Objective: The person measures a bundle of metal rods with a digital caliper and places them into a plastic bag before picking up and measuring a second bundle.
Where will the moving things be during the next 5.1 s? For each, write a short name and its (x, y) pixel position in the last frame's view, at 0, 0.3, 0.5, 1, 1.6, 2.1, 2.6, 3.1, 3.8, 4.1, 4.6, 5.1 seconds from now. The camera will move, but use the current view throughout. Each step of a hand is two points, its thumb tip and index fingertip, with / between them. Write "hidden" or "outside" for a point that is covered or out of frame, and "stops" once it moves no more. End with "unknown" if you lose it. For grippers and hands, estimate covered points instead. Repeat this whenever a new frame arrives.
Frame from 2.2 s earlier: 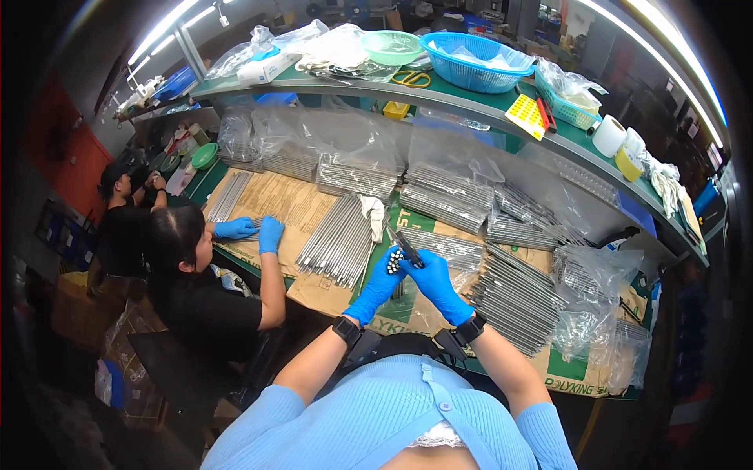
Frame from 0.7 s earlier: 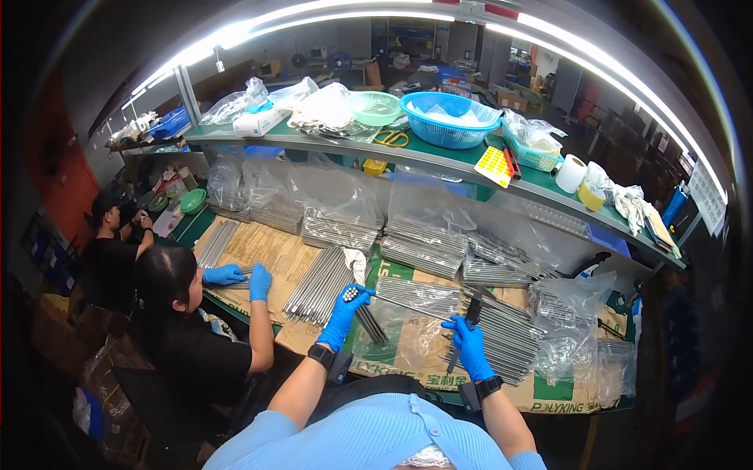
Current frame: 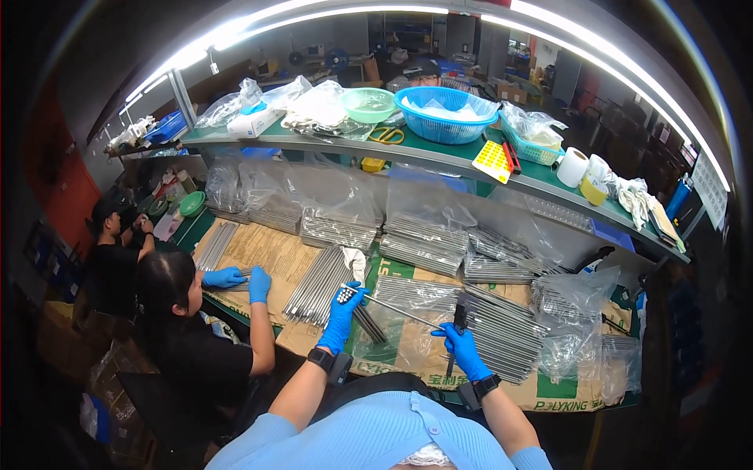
digital caliper: (458, 324) (449, 327) (434, 308) (424, 297) (423, 300) (429, 288) (404, 284) (417, 289) (414, 290) (404, 289) (406, 289) (428, 284)
bundle of metal rods: (359, 311) (366, 311) (378, 315) (384, 314) (386, 317) (374, 323) (384, 311) (394, 315) (365, 310) (371, 313) (373, 309) (372, 319)
left hand: (361, 292)/(362, 286) (371, 296)/(371, 291) (390, 306)/(390, 301) (396, 309)/(396, 303) (399, 313)/(397, 304) (388, 322)/(388, 314) (400, 311)/(396, 302) (409, 319)/(405, 310) (370, 299)/(369, 295) (380, 306)/(379, 304) (387, 303)/(384, 299) (383, 311)/(381, 310)
right hand: (447, 327)/(439, 328) (442, 334)/(443, 332) (434, 320)/(441, 310) (424, 311)/(439, 310) (423, 313)/(441, 315) (429, 303)/(447, 305) (402, 298)/(423, 298) (417, 301)/(435, 305) (411, 303)/(428, 303) (403, 303)/(422, 302) (404, 303)/(425, 304) (427, 296)/(445, 298)

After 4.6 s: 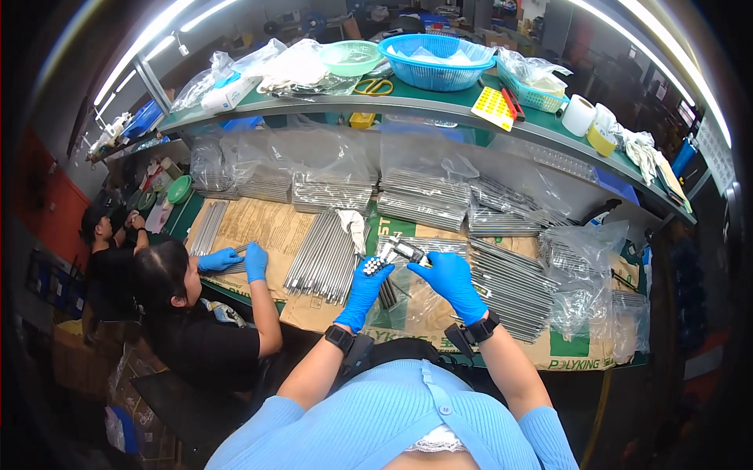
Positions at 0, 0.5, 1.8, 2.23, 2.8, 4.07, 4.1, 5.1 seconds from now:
digital caliper: (411, 251) (434, 245) (404, 254) (407, 264) (413, 263) (406, 269) (406, 269) (427, 247)
bundle of metal rods: (378, 276) (377, 286) (377, 294) (374, 289) (377, 288) (374, 292) (375, 292) (369, 296)
left hand: (392, 268)/(388, 264) (388, 277)/(386, 276) (394, 294)/(394, 280) (386, 285)/(383, 276) (390, 281)/(386, 276) (385, 286)/(383, 279) (385, 285)/(383, 279) (384, 295)/(386, 285)
right hand: (410, 267)/(432, 266) (435, 259)/(454, 259) (406, 273)/(425, 266) (409, 281)/(428, 277) (413, 280)/(436, 282) (409, 286)/(430, 282) (409, 286)/(430, 283) (428, 263)/(453, 264)

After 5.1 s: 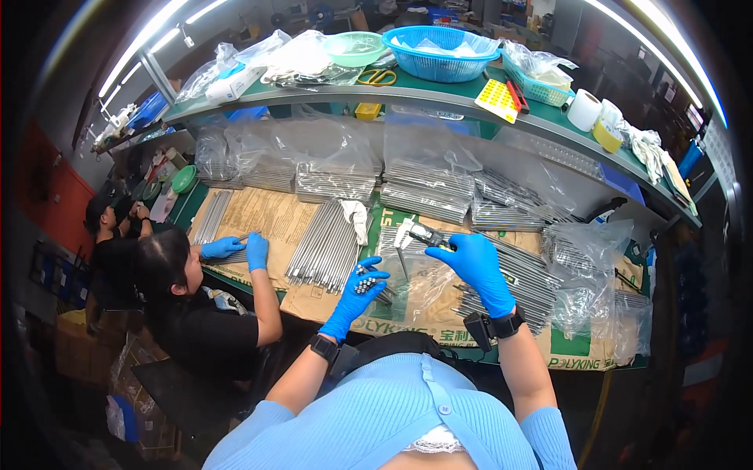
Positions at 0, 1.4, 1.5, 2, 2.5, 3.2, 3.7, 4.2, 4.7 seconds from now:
digital caliper: (428, 237) (422, 238) (411, 242) (409, 255) (407, 256) (419, 239) (410, 258) (412, 259) (427, 239)
left hand: (384, 285)/(387, 274) (386, 284)/(389, 272) (388, 282)/(392, 271) (385, 268)/(381, 258) (387, 270)/(386, 262) (396, 282)/(399, 272) (393, 271)/(388, 262) (395, 272)/(389, 266) (390, 286)/(391, 278)
right hand: (428, 253)/(454, 256) (422, 255)/(449, 259) (412, 258)/(439, 259) (410, 270)/(431, 271) (407, 272)/(430, 274) (421, 257)/(447, 258) (410, 273)/(432, 275) (412, 276)/(438, 279) (426, 256)/(451, 257)

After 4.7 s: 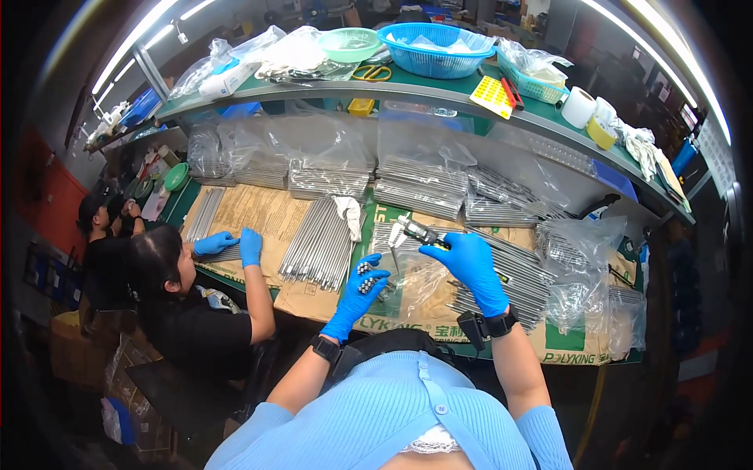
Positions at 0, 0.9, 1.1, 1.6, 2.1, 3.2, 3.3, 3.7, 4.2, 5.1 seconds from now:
digital caliper: (422, 234) (400, 259) (415, 251) (404, 246) (404, 261) (402, 247) (407, 241) (402, 260) (402, 265) (410, 240)
left hand: (385, 282)/(386, 274) (381, 273)/(379, 256) (384, 279)/(383, 260) (391, 285)/(394, 265) (384, 274)/(383, 255) (387, 281)/(391, 265) (385, 277)/(389, 259) (386, 272)/(382, 253) (385, 281)/(383, 261) (384, 286)/(390, 272)
right hand: (422, 251)/(447, 252) (401, 275)/(426, 277) (416, 266)/(443, 270) (406, 258)/(430, 258) (404, 277)/(426, 275) (402, 261)/(425, 259) (403, 256)/(424, 256) (403, 276)/(423, 274) (404, 280)/(426, 282) (412, 258)/(438, 257)

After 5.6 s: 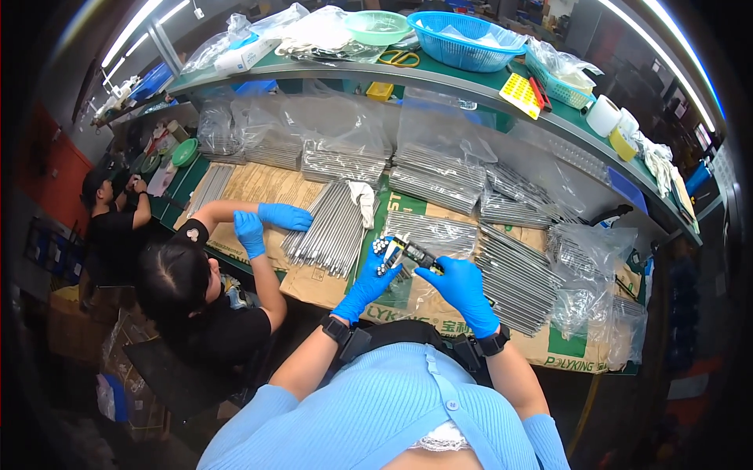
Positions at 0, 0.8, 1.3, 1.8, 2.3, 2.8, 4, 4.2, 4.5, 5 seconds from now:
digital caliper: (420, 256) (453, 241) (431, 230) (425, 242) (418, 260) (420, 260) (420, 232) (420, 232) (422, 236) (435, 234)
left hand: (399, 268)/(398, 245) (393, 276)/(399, 263) (398, 272)/(404, 258) (401, 264)/(400, 243) (402, 267)/(390, 239) (405, 266)/(396, 241) (393, 273)/(398, 259) (395, 274)/(401, 260) (401, 274)/(407, 258) (406, 274)/(415, 256)
right hand: (419, 271)/(441, 272) (451, 260)/(475, 264) (432, 248)/(456, 251) (424, 259)/(445, 260) (418, 278)/(440, 278) (419, 278)/(443, 280) (420, 249)/(448, 250) (421, 249)/(449, 250) (421, 253)/(446, 254) (433, 248)/(456, 252)

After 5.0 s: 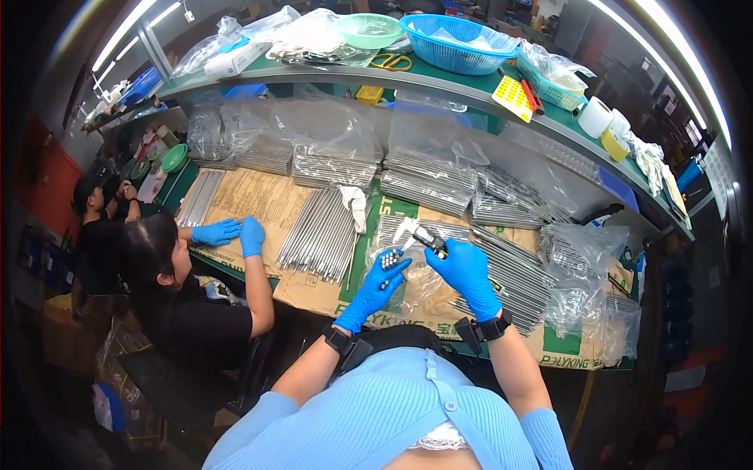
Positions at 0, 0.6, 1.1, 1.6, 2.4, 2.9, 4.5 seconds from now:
digital caliper: (428, 239) (408, 267) (410, 269) (441, 243) (410, 256) (405, 268) (426, 234)
bundle of metal rods: (389, 262) (380, 259) (380, 259) (373, 263) (381, 256) (381, 257) (392, 251)
left hand: (400, 278)/(408, 260) (393, 272)/(383, 246) (395, 273)/(389, 248) (382, 274)/(388, 261) (389, 268)/(382, 243) (395, 272)/(393, 244) (401, 263)/(407, 255)
right hand: (426, 252)/(449, 256) (410, 283)/(431, 281) (409, 286)/(432, 285) (444, 260)/(470, 263) (411, 275)/(433, 273) (407, 286)/(431, 283) (424, 247)/(444, 250)

